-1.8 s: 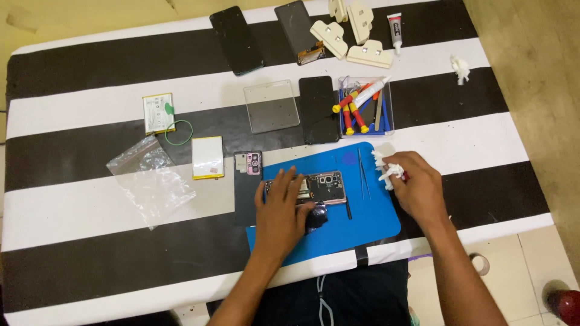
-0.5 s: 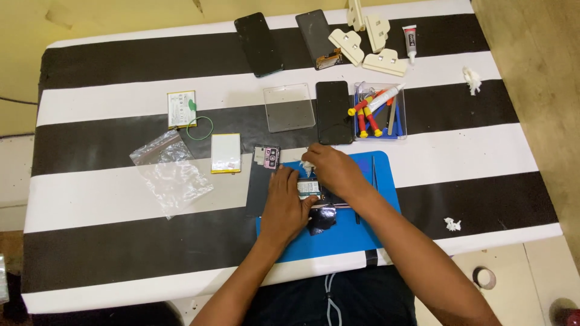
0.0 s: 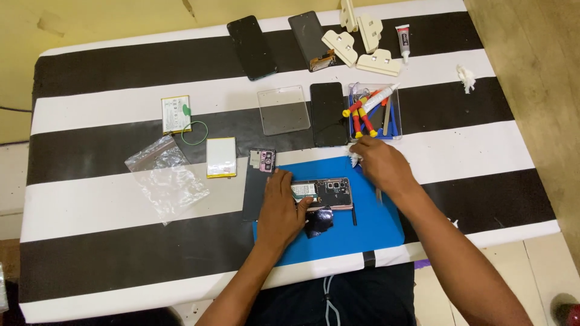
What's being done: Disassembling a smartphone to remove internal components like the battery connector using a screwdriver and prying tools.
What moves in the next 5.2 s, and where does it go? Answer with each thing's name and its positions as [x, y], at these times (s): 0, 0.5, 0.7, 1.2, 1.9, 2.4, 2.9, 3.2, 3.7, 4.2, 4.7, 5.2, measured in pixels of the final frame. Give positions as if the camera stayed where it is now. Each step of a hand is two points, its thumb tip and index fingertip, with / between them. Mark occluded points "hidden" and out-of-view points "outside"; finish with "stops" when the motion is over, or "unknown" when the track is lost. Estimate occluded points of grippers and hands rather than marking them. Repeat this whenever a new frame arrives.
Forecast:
large crumpled white tissue: [354, 156] [371, 153] [318, 167] [304, 167] [467, 179] [459, 176] [460, 91] [472, 89] [492, 128] [512, 126] [489, 81] [463, 52]
twisted white tissue piece: [466, 79] [466, 79] [466, 79] [466, 79] [466, 79] [466, 79] [466, 79] [466, 79] [466, 79] [466, 79] [466, 79] [460, 33]
left hand: [313, 197]/[291, 176] [312, 195]/[290, 175] [307, 193]/[291, 183] [306, 193]/[291, 189] [305, 193]/[291, 179] [305, 194]/[291, 178] [305, 192]/[291, 178] [305, 192]/[291, 176] stops
right hand: [364, 159]/[353, 152] [381, 163]/[373, 146] [330, 173]/[315, 159] [316, 167]/[305, 163] [479, 185]/[463, 167] [475, 192]/[458, 171] [469, 100]/[458, 83] [479, 96]/[474, 86] [499, 145]/[500, 122] [509, 142]/[506, 135] [485, 96]/[482, 98] [454, 60]/[459, 52]

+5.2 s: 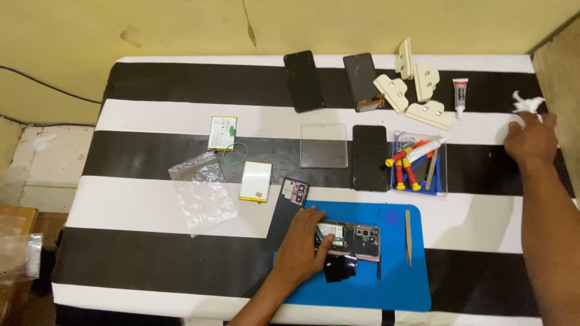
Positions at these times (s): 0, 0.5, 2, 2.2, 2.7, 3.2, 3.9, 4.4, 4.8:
large crumpled white tissue: [525, 115] [548, 175] [507, 212] [458, 253] [574, 265] [481, 235] [536, 245] outside [572, 260]
twisted white tissue piece: [527, 102] [542, 139] stops
left hand: [331, 236]/[324, 213] [329, 236]/[321, 212] [328, 237]/[326, 219] stops
right hand: [513, 122]/[519, 114] [542, 179]/[544, 169] [511, 219]/[508, 211] [443, 263]/[436, 252] outside [474, 248]/[469, 238] [525, 245]/[524, 235] [563, 257]/[553, 241] [573, 280]/outside

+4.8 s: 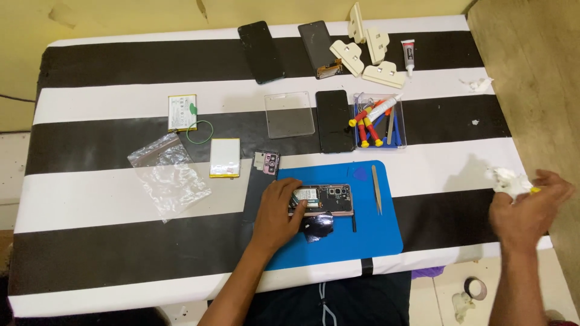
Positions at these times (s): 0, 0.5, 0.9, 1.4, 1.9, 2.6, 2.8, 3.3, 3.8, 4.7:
red and yellow screwdriver: [535, 190] [398, 198] [403, 202] [387, 178] [378, 183] [377, 184] [375, 185] [360, 181] [363, 182] [367, 182]
left hand: [304, 201]/[301, 184] [303, 199]/[299, 184] [304, 199]/[301, 185] [318, 207]/[317, 186] [314, 203]/[316, 189] stops
right hand: [512, 199]/[538, 178] [398, 189]/[407, 181] [388, 198]/[428, 180] [367, 175]/[409, 165] [361, 182]/[396, 167] [359, 183]/[393, 171] [358, 184]/[389, 170] [360, 182]/[369, 164] [363, 182]/[370, 172] [358, 183]/[374, 170]

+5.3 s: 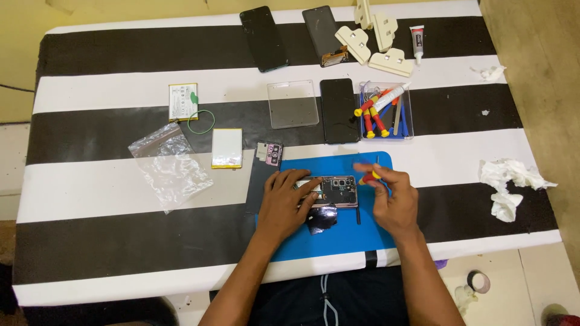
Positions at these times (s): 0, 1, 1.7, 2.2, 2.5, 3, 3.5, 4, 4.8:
red and yellow screwdriver: [369, 178] [372, 176] [375, 165] [377, 166] [382, 166] [383, 168] [383, 170] [380, 170] [365, 164]
right hand: [370, 177]/[374, 167] [367, 176]/[379, 169] [366, 168]/[389, 149] [366, 169]/[394, 151] [370, 166]/[401, 152] [372, 167]/[404, 155] [371, 169]/[402, 159] [367, 170]/[397, 158] [355, 169]/[370, 148]

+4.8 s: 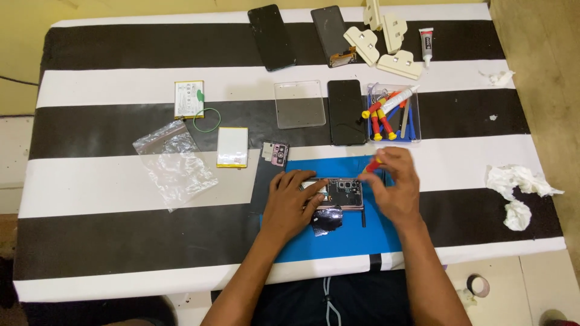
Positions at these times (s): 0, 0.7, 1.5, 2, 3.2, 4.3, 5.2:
right hand: [361, 172]/[378, 151] [375, 171]/[382, 158] [373, 170]/[378, 157] [366, 172]/[381, 156] [364, 170]/[376, 152] [370, 166]/[365, 157] [372, 165]/[377, 158]

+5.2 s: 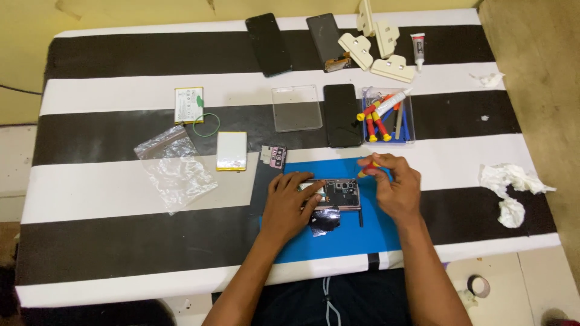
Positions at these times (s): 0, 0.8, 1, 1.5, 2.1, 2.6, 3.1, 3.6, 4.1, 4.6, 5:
red and yellow screwdriver: [368, 168] [364, 166] [370, 162] [380, 164] [372, 166] [373, 172] [401, 177] [406, 175] [409, 178] [407, 179] [393, 173]
right hand: [368, 166]/[372, 159] [362, 167]/[370, 155] [366, 161]/[377, 152] [376, 167]/[397, 146] [365, 171]/[384, 152] [364, 175]/[387, 157] [393, 173]/[428, 168] [401, 169]/[430, 163] [402, 172]/[433, 168] [400, 173]/[431, 168] [384, 170]/[415, 163]

